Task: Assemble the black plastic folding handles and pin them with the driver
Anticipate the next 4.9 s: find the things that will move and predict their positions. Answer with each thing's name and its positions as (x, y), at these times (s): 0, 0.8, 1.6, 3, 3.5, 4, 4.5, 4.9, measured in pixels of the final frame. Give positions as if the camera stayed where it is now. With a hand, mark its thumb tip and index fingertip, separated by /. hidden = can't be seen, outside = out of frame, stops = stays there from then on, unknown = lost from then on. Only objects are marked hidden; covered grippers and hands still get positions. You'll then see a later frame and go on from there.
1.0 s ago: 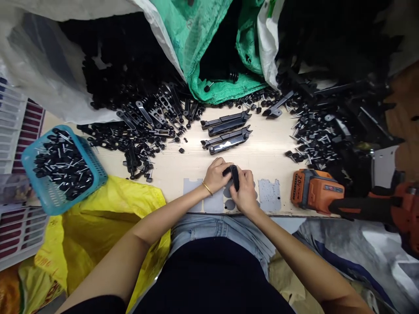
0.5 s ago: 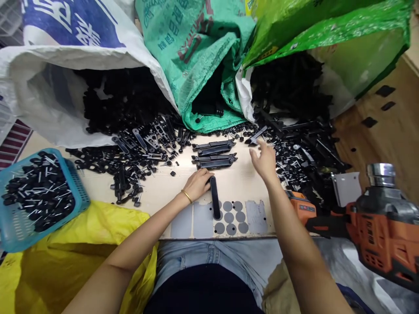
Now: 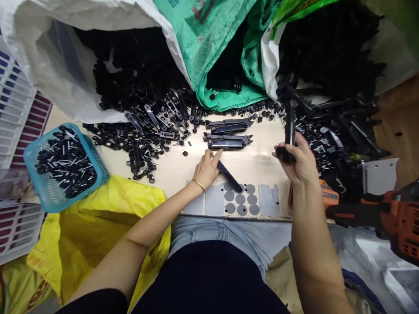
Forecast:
black plastic handle body: (229, 177) (229, 192) (235, 202) (219, 175) (227, 171) (227, 171) (228, 172) (230, 175)
black forked plastic arm: (289, 131) (269, 169) (265, 183) (248, 180) (254, 185) (254, 185) (261, 188) (262, 193)
short black ball-end link: hidden (235, 229) (233, 243) (201, 183) (211, 179) stops
small metal pin screw: hidden hidden hidden hidden (283, 128) (253, 176) (245, 176) hidden
left hand: (217, 168)/(224, 153) (234, 197)/(233, 190) (230, 208)/(230, 199) (225, 178)/(231, 170) (192, 153)/(197, 145) (196, 153)/(196, 148) (209, 164)/(209, 160) (211, 168)/(212, 166)
right hand: (287, 146)/(295, 136) (254, 172)/(244, 185) (254, 182)/(247, 195) (255, 166)/(255, 158) (286, 131)/(282, 127) (257, 176)/(257, 173) (245, 177)/(244, 175) (246, 190)/(247, 175)

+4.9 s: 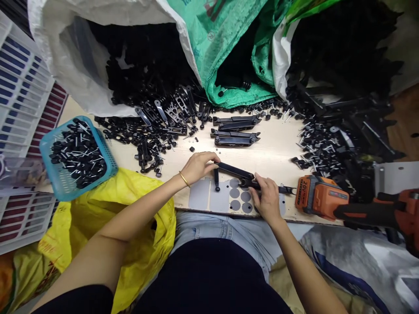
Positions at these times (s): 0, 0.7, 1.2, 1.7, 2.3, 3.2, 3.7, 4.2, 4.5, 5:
black plastic handle body: (236, 172) (231, 172) (229, 171) (230, 175) (231, 194) (234, 184) (235, 153) (231, 148) stops
black forked plastic arm: (270, 188) (269, 188) (259, 186) (258, 183) (259, 210) (249, 184) (236, 150) (233, 143) stops
black plastic handle body: hidden hidden hidden hidden hidden hidden hidden (263, 171) (252, 179) (244, 179)
left hand: (217, 164)/(219, 162) (221, 186)/(211, 164) (222, 182)/(212, 163) (203, 179)/(208, 155) (223, 197)/(240, 182) (249, 191)/(254, 174) (246, 164)/(254, 142) (221, 148)/(225, 141) (171, 115)/(179, 112) (212, 179)/(220, 179)
right hand: (251, 187)/(253, 172) (234, 183)/(230, 165) (228, 175)/(215, 163) (244, 183)/(244, 167) (245, 213)/(248, 206) (264, 151)/(258, 149) (243, 79)/(248, 73) (279, 178)/(277, 171) (254, 188)/(257, 177) (246, 186)/(246, 175)

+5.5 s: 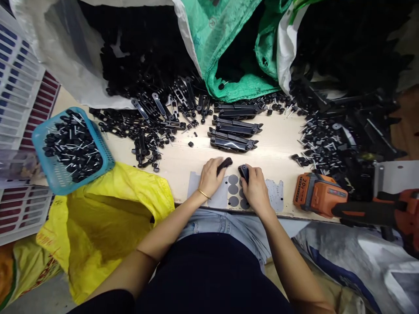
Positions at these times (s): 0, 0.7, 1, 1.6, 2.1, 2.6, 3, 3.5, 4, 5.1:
black plastic handle body: (245, 174) (244, 175) (245, 175) (245, 175) (244, 177) (244, 175) (243, 173) (243, 175) (251, 181) (223, 175)
short black ball-end link: (224, 165) (232, 170) (233, 169) (235, 170) (237, 173) hidden hidden hidden hidden (215, 196)
left hand: (225, 169)/(225, 161) (233, 171)/(234, 167) (233, 172)/(234, 167) (231, 171)/(235, 168) (240, 170)/(240, 168) (238, 178)/(239, 166) (237, 181)/(240, 167) (237, 183)/(241, 169) (241, 184)/(251, 170) (221, 179)/(221, 172)
right hand: (243, 176)/(243, 164) (242, 177)/(241, 164) (242, 177)/(241, 164) (241, 177)/(240, 164) (242, 178)/(240, 164) (243, 176)/(240, 163) (242, 176)/(240, 163) (244, 179)/(240, 165) (250, 177)/(249, 159) (305, 165)/(290, 153)

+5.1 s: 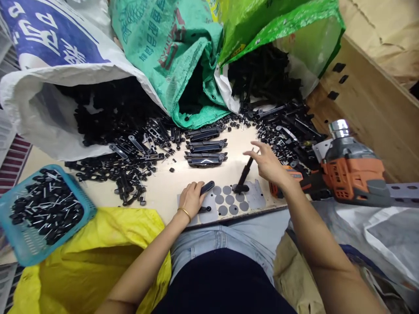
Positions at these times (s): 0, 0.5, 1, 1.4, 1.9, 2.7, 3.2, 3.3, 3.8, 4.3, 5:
black plastic handle body: (206, 188) (208, 189) (223, 196) (226, 197) (223, 206) (226, 203) (225, 199) (225, 199) (207, 183) stops
short black ball-end link: (204, 209) (211, 214) (227, 224) (234, 224) (230, 233) (232, 229) (229, 224) (229, 224) (197, 195) (197, 194) hidden
black forked plastic arm: (245, 172) (245, 167) (243, 172) (249, 169) (240, 176) (242, 175) (240, 173) (239, 172) (234, 177) (235, 173) (236, 179)
left hand: (205, 192)/(204, 186) (215, 192)/(210, 193) (228, 202)/(226, 194) (232, 201)/(229, 197) (225, 210)/(222, 203) (223, 211)/(220, 204) (221, 207)/(219, 202) (222, 208)/(220, 202) (209, 190)/(213, 177) (216, 186)/(214, 178) (210, 185)/(213, 175)
right hand: (261, 161)/(248, 155) (236, 174)/(237, 180) (241, 170)/(239, 185) (245, 170)/(244, 187) (236, 177)/(238, 191) (235, 176)/(234, 191) (234, 174)/(232, 188) (232, 174)/(231, 188) (236, 187)/(240, 189) (221, 186)/(217, 178) (230, 126)/(231, 125)

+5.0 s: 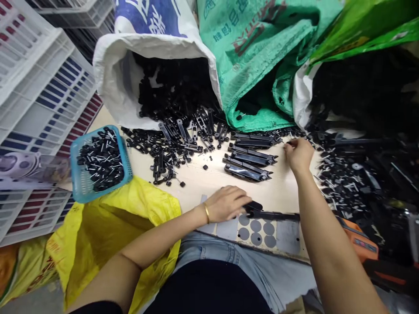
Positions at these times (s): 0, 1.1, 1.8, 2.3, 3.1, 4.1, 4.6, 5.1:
black plastic handle body: (241, 205) (240, 201) (241, 203) (245, 199) (238, 198) (255, 229) (266, 242) (258, 251)
short black ball-end link: hidden (229, 208) (229, 210) (228, 198) (230, 198) (245, 256) (265, 283) (262, 284)
black forked plastic arm: (278, 215) (280, 218) (282, 222) (280, 216) (266, 213) (302, 230) (307, 220) (301, 213)
small metal pin screw: (287, 144) (261, 207) hidden hidden hidden hidden hidden hidden
left hand: (243, 207)/(249, 197) (222, 185)/(219, 177) (222, 192)/(226, 191) (229, 213)/(219, 186) (237, 213)/(220, 185) (252, 229)/(255, 222) (278, 250)/(267, 242) (277, 229)/(275, 228)
right hand: (287, 145)/(289, 144) (262, 209)/(257, 203) (249, 215)/(245, 199) (234, 202)/(225, 185) (238, 201)/(227, 186) (294, 224)/(283, 221) (297, 217)/(280, 225) (292, 216)/(277, 223)

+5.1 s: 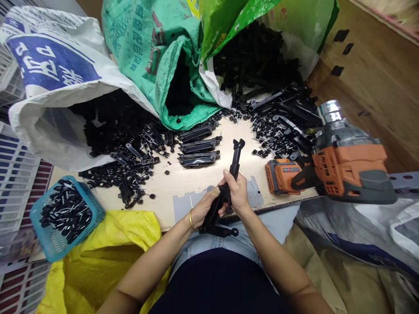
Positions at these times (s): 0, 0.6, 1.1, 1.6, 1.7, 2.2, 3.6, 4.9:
black plastic handle body: (198, 160) (198, 160) (198, 160) (198, 160) (198, 160) (196, 148) stops
black forked plastic arm: (199, 155) (199, 155) (199, 155) (199, 155) (199, 155) (196, 145) stops
black plastic handle body: (215, 209) (201, 187) (207, 243) (195, 198) (194, 185) (202, 164) stops
black forked plastic arm: (234, 165) (226, 167) (219, 244) (207, 192) (205, 182) (205, 162) (201, 160) (201, 160)
folded black handle assembly: (200, 146) (200, 146) (200, 146) (200, 146) (200, 146) (197, 137) stops
left hand: (218, 184)/(229, 187) (204, 192)/(202, 169) (202, 263)/(213, 227) (204, 202)/(195, 181) (210, 191)/(203, 175) (216, 165)/(211, 147) (200, 189)/(201, 183) (206, 183)/(209, 176)
right hand: (224, 169)/(222, 182) (227, 168)/(232, 163) (209, 259)/(227, 256) (201, 170)/(198, 168) (203, 160)/(204, 153) (198, 136)/(195, 127) (212, 186)/(210, 178) (210, 189)/(206, 176)

